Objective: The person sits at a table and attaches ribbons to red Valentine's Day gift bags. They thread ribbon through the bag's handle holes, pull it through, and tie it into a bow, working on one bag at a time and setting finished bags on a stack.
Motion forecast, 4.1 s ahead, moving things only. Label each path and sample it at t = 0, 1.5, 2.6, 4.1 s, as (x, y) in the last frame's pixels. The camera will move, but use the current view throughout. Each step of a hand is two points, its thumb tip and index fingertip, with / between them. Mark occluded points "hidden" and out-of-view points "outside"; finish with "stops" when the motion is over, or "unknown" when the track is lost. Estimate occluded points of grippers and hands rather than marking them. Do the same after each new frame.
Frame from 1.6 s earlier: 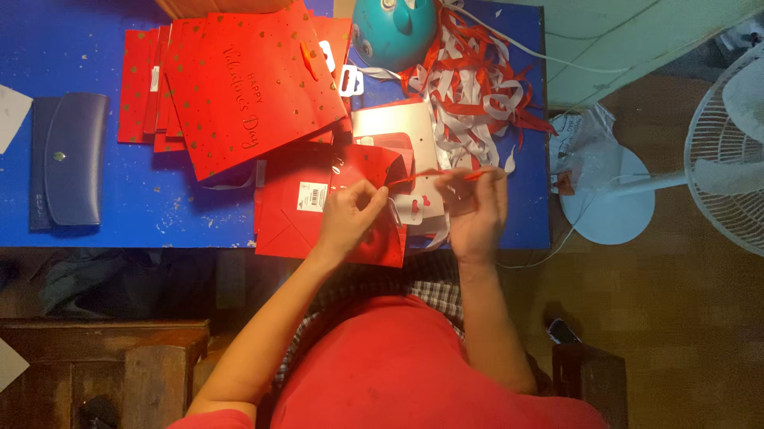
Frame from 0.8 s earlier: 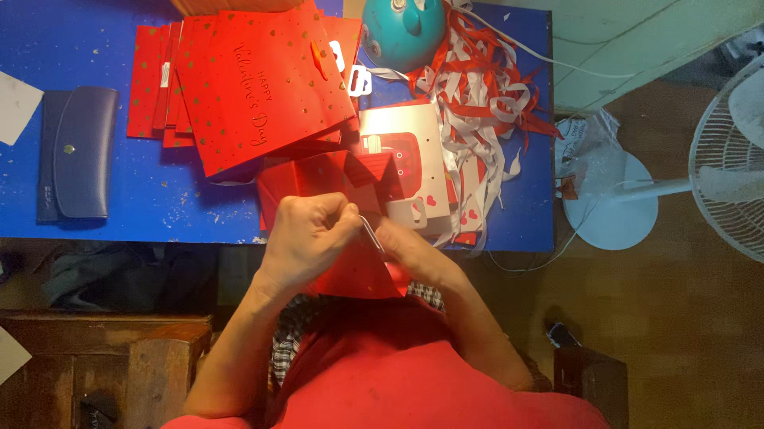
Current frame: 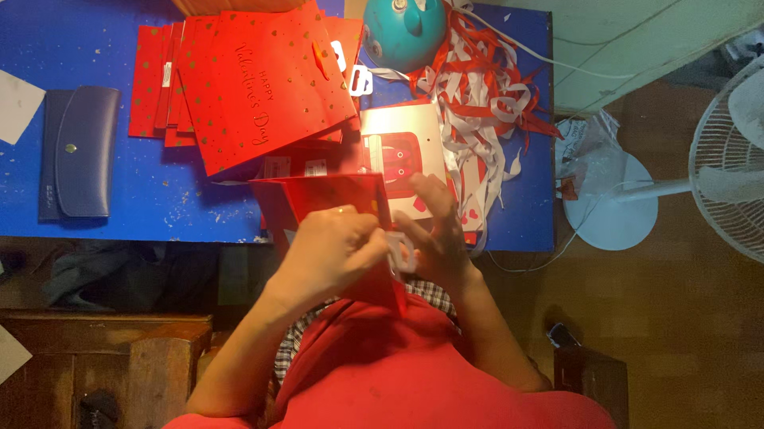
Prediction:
red Valentine's gift bag with gold hearts: (332, 236) (334, 209) (334, 209) (335, 222)
red ribbon: hidden hidden (381, 189) (475, 239)
left hand: (381, 233)/(362, 243) (410, 231)/(385, 212) (393, 193)/(401, 186) (408, 229)/(403, 211)
right hand: (392, 224)/(395, 209) (446, 211)/(435, 208) (411, 206)/(414, 202) (531, 178)/(526, 172)

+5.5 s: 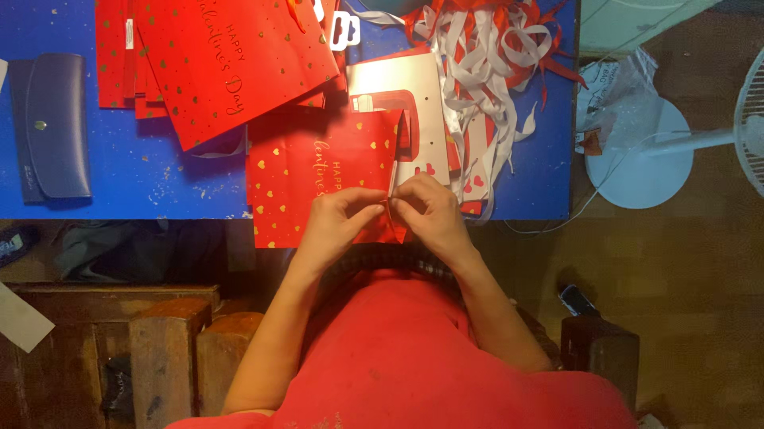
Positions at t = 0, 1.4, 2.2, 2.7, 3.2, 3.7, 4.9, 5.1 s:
red ribbon: (389, 200) (355, 197) (343, 203) (344, 179) (333, 181) (304, 210) (384, 204) (386, 205)
left hand: (379, 206)/(382, 195) (381, 207)/(376, 192) (379, 200)/(380, 193) (389, 186)/(372, 198) (314, 172)/(318, 159) (237, 176)/(235, 155) (383, 161)/(384, 181) (385, 161)/(382, 183)
right hand: (396, 202)/(397, 196) (403, 192)/(399, 195) (406, 184)/(408, 207) (407, 186)/(409, 207) (412, 185)/(416, 209) (411, 185)/(412, 204) (407, 196)/(410, 160) (407, 197)/(411, 160)

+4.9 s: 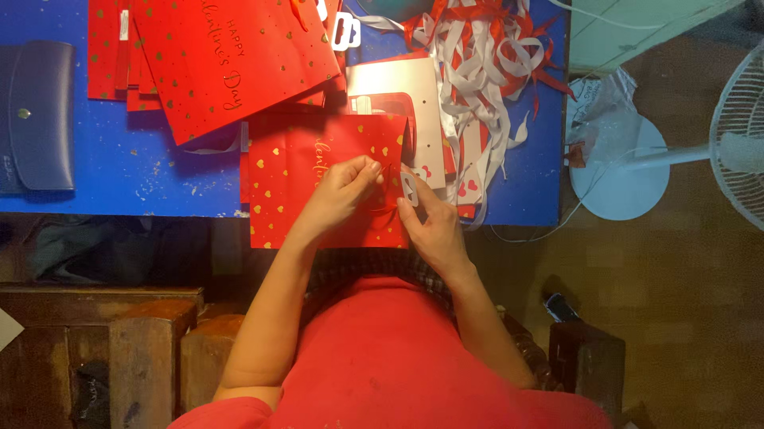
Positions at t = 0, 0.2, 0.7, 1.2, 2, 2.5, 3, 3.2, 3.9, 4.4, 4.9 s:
red ribbon: (377, 207) (378, 209) (380, 209) (381, 206) (377, 200) (376, 191) (367, 179) (384, 171) (456, 147) (418, 149) (364, 153)
left hand: (377, 165)/(377, 185) (379, 165)/(375, 186) (378, 153)/(374, 177) (385, 155)/(383, 182) (371, 151)/(364, 176) (359, 145)/(361, 170) (334, 139)/(352, 151) (361, 157)/(377, 168) (410, 209)/(398, 147) (373, 190)/(369, 144) (357, 190)/(357, 141)
right hand: (401, 200)/(404, 165) (400, 201)/(405, 165) (395, 210)/(397, 167) (409, 175)/(401, 157) (419, 178)/(414, 149) (440, 164)/(442, 152) (433, 169)/(428, 165) (462, 153)/(458, 162) (530, 154)/(518, 146) (402, 179)/(372, 160) (464, 168)/(457, 139)

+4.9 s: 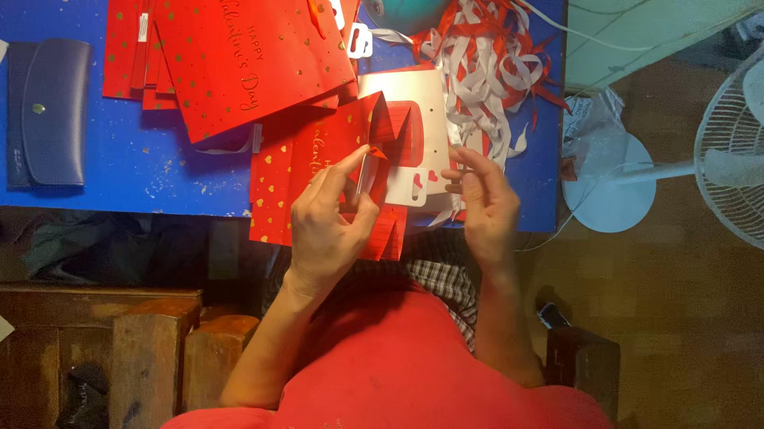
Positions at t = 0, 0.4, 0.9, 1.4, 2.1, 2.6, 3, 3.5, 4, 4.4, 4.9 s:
red Valentine's gift bag with gold hearts: (326, 179) (341, 184) (355, 200) (371, 212) (291, 43) stops
red ribbon: (376, 155) (403, 167) hidden hidden (344, 43) stops
white and red gift bag with cartoon print: (408, 131) (408, 131) (408, 131) (408, 131) (408, 131) (367, 144) (351, 156) (353, 153) (344, 164) stops
left hand: (364, 193)/(366, 145) (393, 208)/(398, 156) (390, 213)/(400, 161) (370, 218)/(387, 190) (374, 180)/(381, 169) (403, 175)/(401, 140) (387, 198)/(383, 164) (390, 224)/(405, 153) (403, 232)/(402, 170) (398, 240)/(397, 176) (403, 221)/(400, 190)
right hand: (466, 175)/(459, 148) (442, 190)/(448, 142) (441, 207)/(460, 138) (446, 215)/(441, 177) (438, 142)/(437, 118) (416, 175)/(436, 143) (407, 206)/(419, 175) (419, 178)/(439, 149) (420, 187)/(423, 167) (437, 206)/(441, 199) (425, 200)/(437, 193)

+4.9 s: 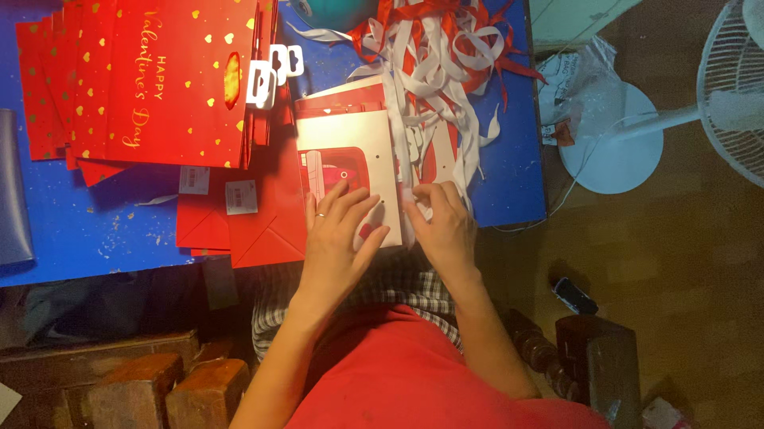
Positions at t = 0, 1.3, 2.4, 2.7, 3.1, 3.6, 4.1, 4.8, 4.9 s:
white ribbon: (407, 200) (379, 208) (430, 211) (431, 218) (433, 216) (384, 209) (380, 206) (342, 192) (344, 184)
left hand: (385, 231)/(375, 198) (307, 183)/(311, 178) (407, 226)/(376, 177) (392, 212)/(369, 158) (403, 217)/(374, 161) (371, 221)/(371, 196) (368, 207)/(372, 205) (329, 192)/(337, 186) (355, 192)/(364, 190)
right hand: (407, 202)/(418, 192) (452, 235)/(452, 231) (452, 191)/(454, 184) (437, 193)/(440, 181) (427, 184)/(429, 177) (391, 210)/(392, 203) (391, 208)/(396, 205) (400, 210)/(396, 201) (400, 211)/(393, 201)

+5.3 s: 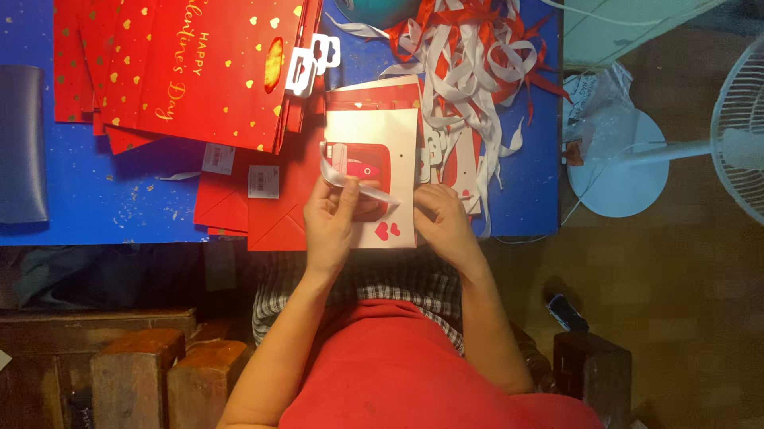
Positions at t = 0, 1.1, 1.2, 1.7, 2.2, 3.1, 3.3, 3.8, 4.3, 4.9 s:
white ribbon: (352, 184) (346, 209) (349, 208) (311, 219) (473, 177) (420, 229) (412, 230) (413, 220) (430, 243) (444, 236)
left hand: (352, 181)/(359, 179) (314, 174)/(315, 163) (327, 173)/(328, 163) (403, 206)/(404, 196) (345, 182)/(343, 173) (389, 203)/(391, 181) (391, 207)/(391, 200) (396, 209)/(401, 205) (399, 210)/(404, 204) (425, 232)/(406, 170)
right hand: (411, 210)/(410, 203) (410, 197)/(422, 163) (410, 195)/(419, 161) (420, 199)/(414, 191) (615, 178)/(605, 177) (409, 210)/(407, 203) (410, 209)/(411, 206) (405, 210)/(412, 208) (420, 221)/(417, 213) (434, 201)/(434, 195)

